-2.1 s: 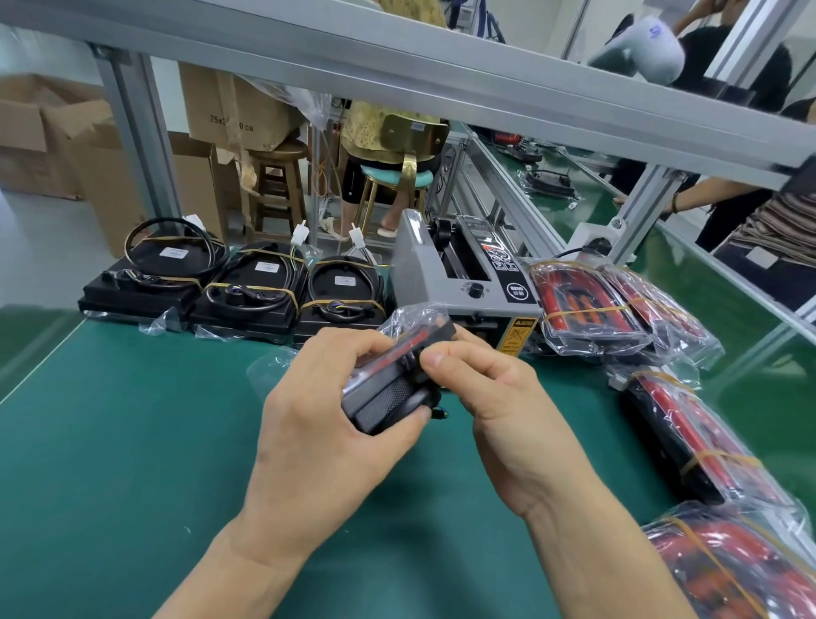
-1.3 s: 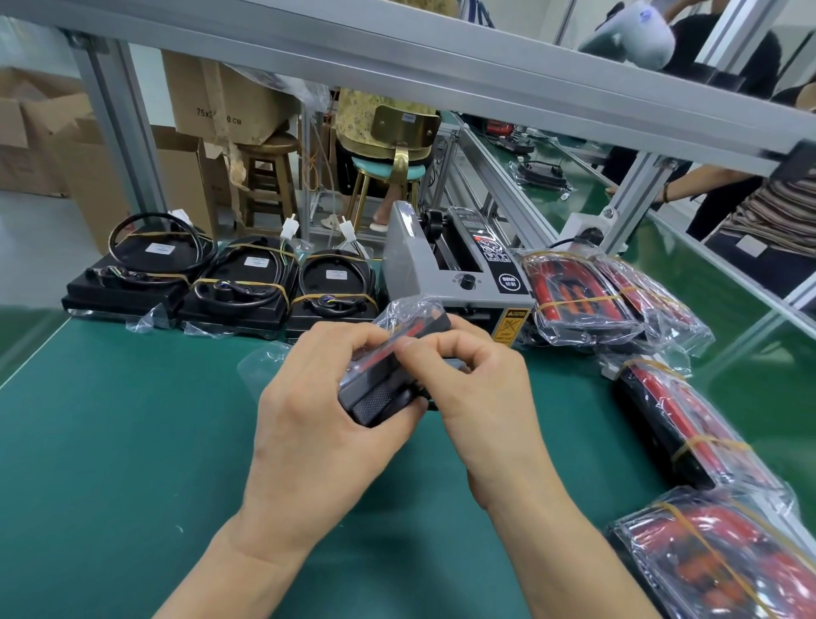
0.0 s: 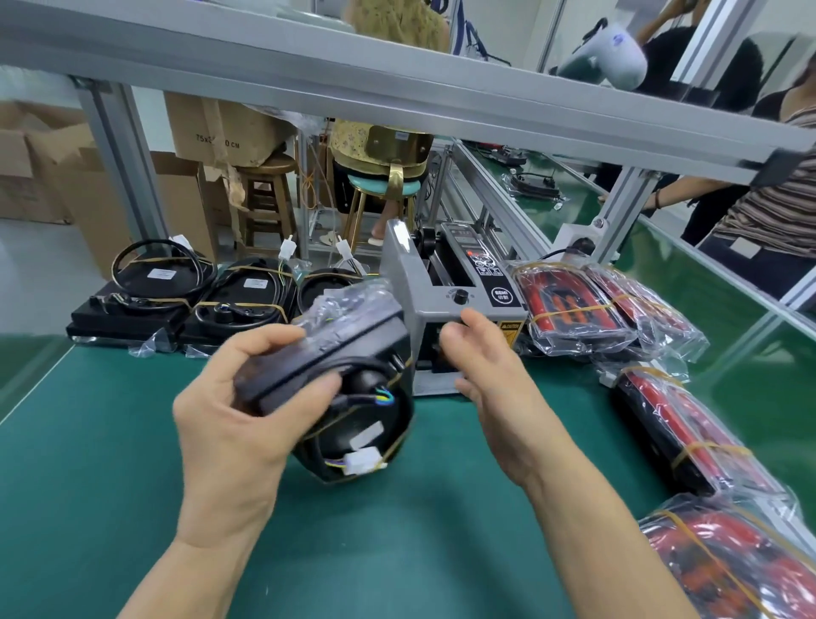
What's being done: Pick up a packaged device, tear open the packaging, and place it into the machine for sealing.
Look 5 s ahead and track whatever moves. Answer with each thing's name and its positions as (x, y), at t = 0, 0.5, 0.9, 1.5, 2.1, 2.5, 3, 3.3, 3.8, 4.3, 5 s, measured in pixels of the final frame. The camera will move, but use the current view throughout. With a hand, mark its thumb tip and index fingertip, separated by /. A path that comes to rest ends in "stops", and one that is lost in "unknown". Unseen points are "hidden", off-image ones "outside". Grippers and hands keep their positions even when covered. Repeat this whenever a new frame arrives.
red and black device in plastic wrap with rubber bands: (338, 383) (388, 429) (385, 431) (365, 409) (364, 421) (341, 435) stops
left hand: (332, 379)/(304, 336) (351, 418)/(353, 369) (336, 395)/(345, 400) (347, 460)/(310, 397) (350, 477)/(316, 417) (365, 481)/(327, 431) (364, 480)/(326, 435) (364, 477)/(324, 433) (362, 486)/(326, 436) stops
right hand: (407, 375)/(431, 317) (426, 452)/(411, 390) (427, 454)/(408, 392) (479, 357)/(470, 359) (459, 339)/(474, 350) (341, 441)/(338, 452) (334, 446)/(328, 454) (330, 448)/(324, 455) (337, 445)/(331, 458) (331, 446)/(329, 461) (333, 444)/(329, 453)

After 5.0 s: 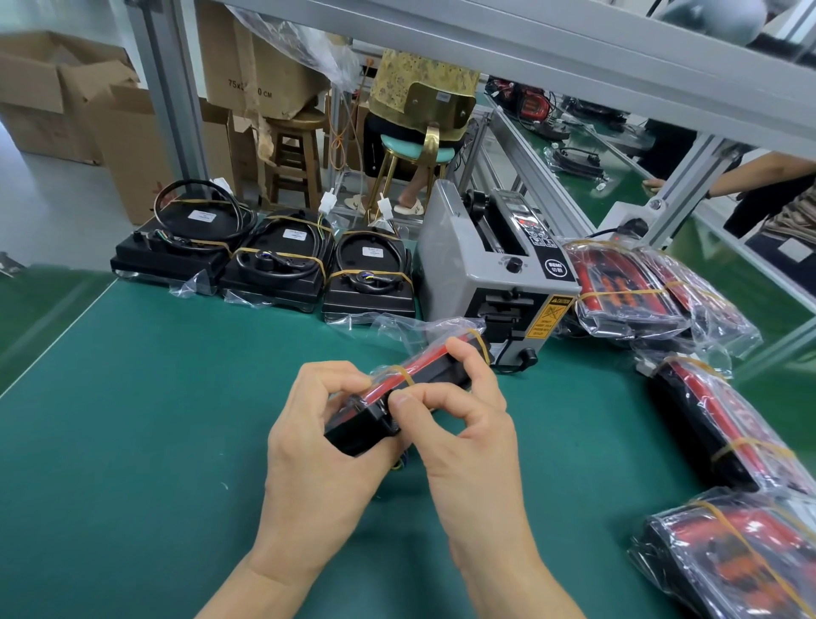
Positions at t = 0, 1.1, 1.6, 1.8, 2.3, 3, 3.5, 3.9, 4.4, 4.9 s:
red and black device in plastic wrap with rubber bands: (398, 393) (401, 394) (404, 398) (403, 397) (408, 397) (410, 393) (401, 395) (392, 396) (403, 389) (427, 381)
left hand: (409, 439)/(378, 388) (413, 439)/(380, 389) (414, 436)/(381, 390) (414, 439)/(383, 390) (414, 438)/(382, 388) (420, 443)/(384, 392) (415, 440)/(383, 389) (415, 440)/(377, 387) (361, 416)/(370, 360) (455, 372)/(455, 321)
right hand: (385, 398)/(385, 406) (395, 406)/(389, 416) (395, 408)/(417, 384) (397, 405)/(427, 362) (360, 421)/(400, 373) (387, 395)/(405, 365) (401, 404)/(384, 394) (411, 379)/(408, 384) (454, 397)/(458, 333) (538, 339)/(527, 343)

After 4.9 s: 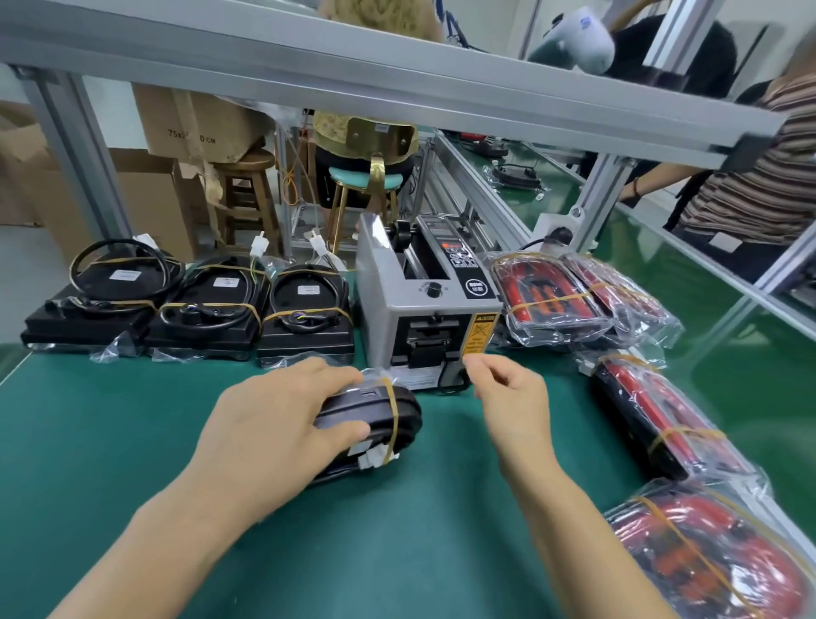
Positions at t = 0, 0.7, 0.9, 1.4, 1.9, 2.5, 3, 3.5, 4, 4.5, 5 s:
red and black device in plastic wrap with rubber bands: (347, 421) (341, 423) (337, 422) (331, 425) (334, 429) (335, 426) (340, 424) (346, 411) (364, 433) (333, 466) (197, 451)
left hand: (373, 408)/(372, 355) (378, 419)/(371, 373) (378, 426)/(375, 380) (380, 441)/(357, 397) (379, 449)/(377, 414) (379, 441)/(365, 395) (384, 437)/(360, 395) (334, 432)/(326, 339) (309, 464)/(321, 379) (323, 388)/(330, 331) (200, 394)/(200, 354)
right hand: (467, 358)/(455, 364) (437, 338)/(448, 347) (403, 365)/(401, 367) (382, 405)/(379, 418) (379, 405)/(373, 418) (381, 401)/(394, 388) (355, 418)/(375, 378) (398, 472)/(409, 379) (401, 483)/(413, 363) (364, 453)/(379, 344) (247, 409)/(286, 327)

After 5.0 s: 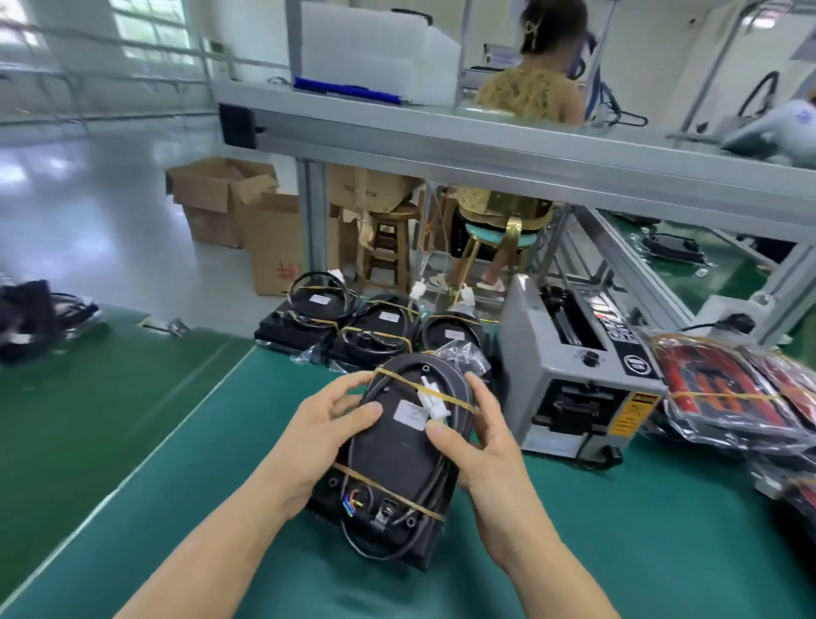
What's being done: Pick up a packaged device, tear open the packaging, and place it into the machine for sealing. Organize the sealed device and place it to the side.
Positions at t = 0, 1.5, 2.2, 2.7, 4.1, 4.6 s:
red and black device in plastic wrap with rubber bands: (398, 453) (279, 399) stops
red and black device in plastic wrap with rubber bands: outside outside outside (706, 606) (532, 486) (528, 482)
left hand: (382, 407)/(384, 374) (527, 438)/(545, 439) outside (741, 612)/(715, 549) (543, 381)/(557, 405) (566, 522)/(593, 421)
right hand: (421, 429)/(457, 367) (696, 586)/(681, 552) outside (800, 592)/(784, 549) (575, 418)/(553, 425) (554, 407)/(536, 421)

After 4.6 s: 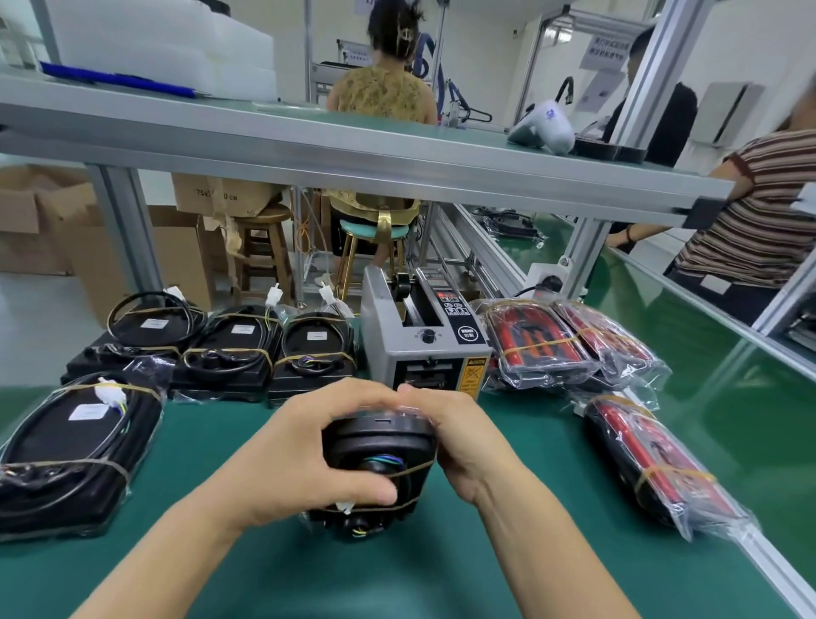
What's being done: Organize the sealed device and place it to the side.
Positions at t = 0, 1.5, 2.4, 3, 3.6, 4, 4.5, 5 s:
red and black device in plastic wrap with rubber bands: (374, 466) (342, 447) (340, 453) (344, 454) (342, 449) stops
left hand: (394, 495)/(410, 396) (386, 486)/(352, 419) (392, 482)/(359, 422) (395, 476)/(361, 424) stops
right hand: (394, 389)/(380, 406) (379, 438)/(369, 446) (378, 437)/(373, 448) (374, 440)/(373, 453) (386, 420)/(390, 406) (372, 431)/(364, 425) (378, 422)/(375, 444) (379, 424)/(382, 445)

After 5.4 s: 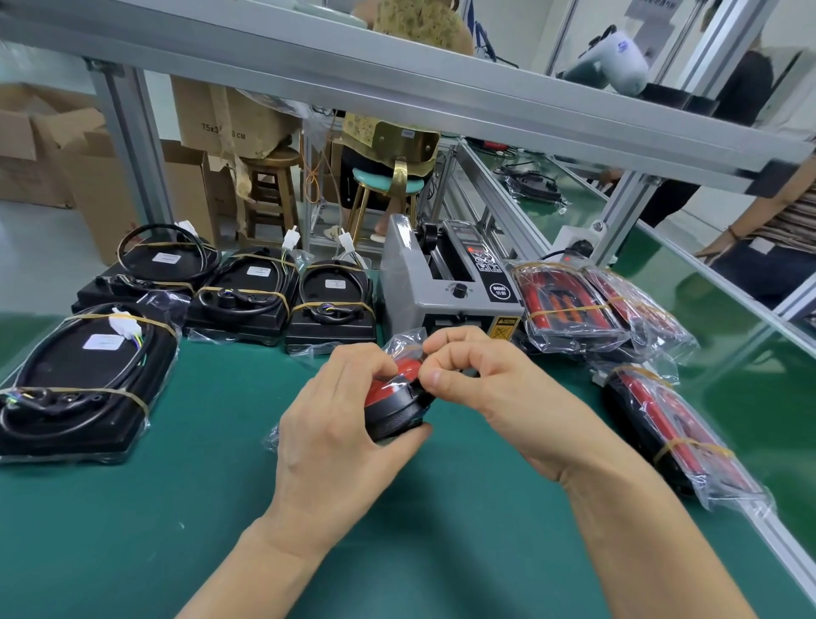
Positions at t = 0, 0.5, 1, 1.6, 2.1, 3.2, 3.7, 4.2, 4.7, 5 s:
right hand: (414, 377)/(420, 396) (412, 375)/(417, 395) (417, 374)/(422, 396) (414, 372)/(416, 395) (440, 363)/(424, 352) (408, 377)/(413, 389) (408, 376)/(413, 392) (400, 376)/(404, 395) (411, 371)/(413, 350) (403, 370)/(410, 347)

